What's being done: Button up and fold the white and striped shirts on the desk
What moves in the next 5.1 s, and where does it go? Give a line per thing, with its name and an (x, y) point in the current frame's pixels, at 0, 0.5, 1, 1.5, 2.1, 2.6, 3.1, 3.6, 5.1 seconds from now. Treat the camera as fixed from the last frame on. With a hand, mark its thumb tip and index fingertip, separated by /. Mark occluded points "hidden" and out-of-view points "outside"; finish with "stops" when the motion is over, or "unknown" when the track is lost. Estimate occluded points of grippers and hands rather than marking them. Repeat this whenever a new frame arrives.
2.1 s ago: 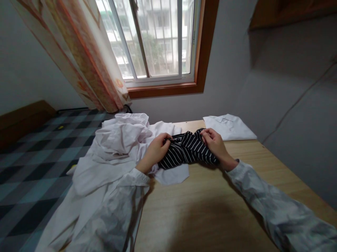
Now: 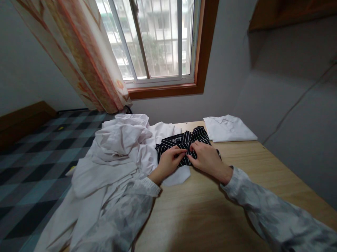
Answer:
black shirt with white stripes: (187, 147) (187, 147) (187, 147) (186, 146) (181, 142) (186, 141) (193, 149) (192, 154) (184, 150)
left hand: (185, 154)/(189, 152) (186, 154)/(188, 152) (187, 155)/(188, 153) (185, 153)/(185, 152) (169, 135)/(168, 137) (168, 138)/(167, 139) (167, 145)/(165, 145) (180, 149)/(181, 140) (188, 154)/(190, 156)
right hand: (189, 154)/(192, 153) (191, 151)/(190, 153) (188, 153)/(189, 154) (192, 146)/(193, 147) (191, 153)/(192, 135) (208, 129)/(206, 131) (214, 129)/(213, 127) (204, 149)/(204, 140) (188, 150)/(188, 151)

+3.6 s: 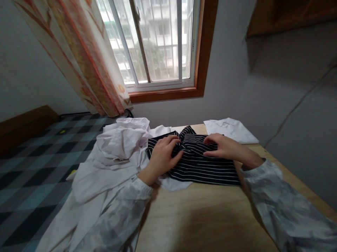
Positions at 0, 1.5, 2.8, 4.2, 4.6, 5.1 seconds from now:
black shirt with white stripes: (193, 158) (185, 154) (182, 152) (180, 153) stops
left hand: (181, 153)/(182, 144) (189, 158)/(191, 160) (172, 147)/(169, 154) (187, 161)/(188, 163) (187, 158)/(188, 162) (186, 157)/(186, 161)
right hand: (205, 153)/(205, 144) (189, 154)/(189, 155) (192, 154)/(192, 154) (188, 158)/(190, 159) (190, 155)/(191, 156) (189, 155)/(189, 155)

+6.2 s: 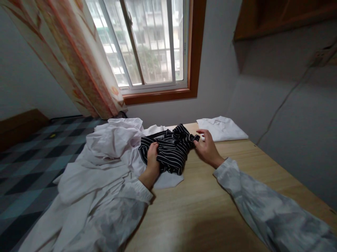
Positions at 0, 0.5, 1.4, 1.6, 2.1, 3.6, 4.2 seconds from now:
black shirt with white stripes: (170, 149) (171, 148) (179, 154) (179, 155) (176, 153) (188, 159) (170, 159)
left hand: (158, 143)/(160, 146) (154, 144)/(157, 148) (173, 152)/(172, 155) (173, 151)/(172, 154) (186, 158)/(182, 161) (177, 157)/(172, 163) (150, 145)/(147, 142)
right hand: (193, 140)/(196, 132) (196, 135)/(193, 136) (190, 154)/(196, 151) (189, 157)/(191, 157) (183, 155)/(183, 156) (223, 139)/(227, 143) (170, 144)/(163, 127)

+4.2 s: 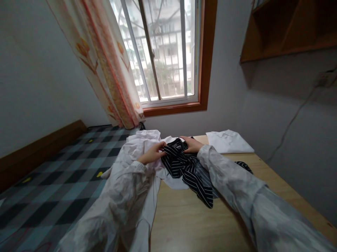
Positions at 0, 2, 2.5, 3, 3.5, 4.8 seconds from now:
black shirt with white stripes: (184, 165) (156, 155) (156, 155) (147, 162) (146, 160) (141, 153)
white button-up shirt: (229, 142) (229, 142) (229, 142) (229, 142) (229, 142) (204, 163)
left hand: (170, 153)/(167, 150) (138, 137)/(133, 134) (141, 154)/(142, 153) (126, 150)/(127, 150) (158, 171)/(162, 160) (194, 157)/(188, 152)
right hand: (184, 152)/(178, 138) (160, 148)/(163, 141) (169, 152)/(168, 151) (151, 180)/(155, 172) (203, 154)/(202, 144) (227, 168)/(221, 167)

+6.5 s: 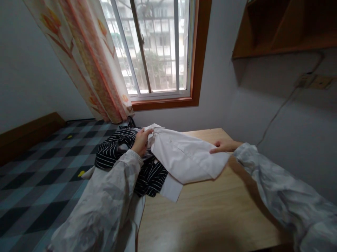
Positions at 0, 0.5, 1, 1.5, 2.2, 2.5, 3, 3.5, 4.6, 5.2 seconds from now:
white button-up shirt: (187, 157) (190, 154) (187, 155) (195, 150) (203, 168) (200, 169) (208, 168) (209, 167) stops
left hand: (154, 131)/(151, 130) (160, 143)/(158, 142) (155, 142)/(153, 141) (159, 142)/(157, 142) (159, 155)/(156, 155) (174, 158)/(175, 149) (163, 154)/(165, 150) (162, 152)/(161, 151) (165, 155)/(167, 155) (165, 154)/(167, 158)
right hand: (210, 153)/(213, 154) (218, 136)/(212, 139) (222, 161)/(220, 158) (234, 135)/(240, 136) (233, 144)/(237, 144) (203, 150)/(203, 148) (170, 161)/(174, 155) (168, 156)/(169, 158) (169, 155)/(166, 153) (168, 154)/(167, 154)

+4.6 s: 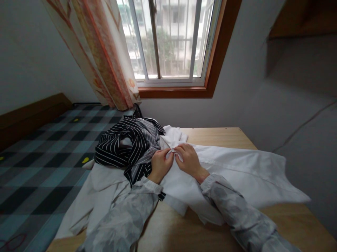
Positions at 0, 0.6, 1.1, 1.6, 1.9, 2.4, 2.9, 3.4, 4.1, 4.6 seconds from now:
left hand: (172, 153)/(174, 153) (172, 152)/(174, 156) (173, 152)/(175, 153) (174, 152)/(175, 154) (174, 153)/(175, 156) (169, 150)/(171, 151) (176, 154)/(176, 155) (184, 159)/(183, 159) (186, 159)/(187, 160) (185, 161)/(185, 162)
right hand: (176, 154)/(173, 151) (175, 152)/(174, 153) (177, 151)/(177, 151) (177, 153)/(178, 153) (177, 149)/(178, 153) (180, 144)/(180, 147) (188, 160)/(187, 160) (189, 153)/(189, 155) (187, 154)/(186, 155) (189, 155)/(189, 157)

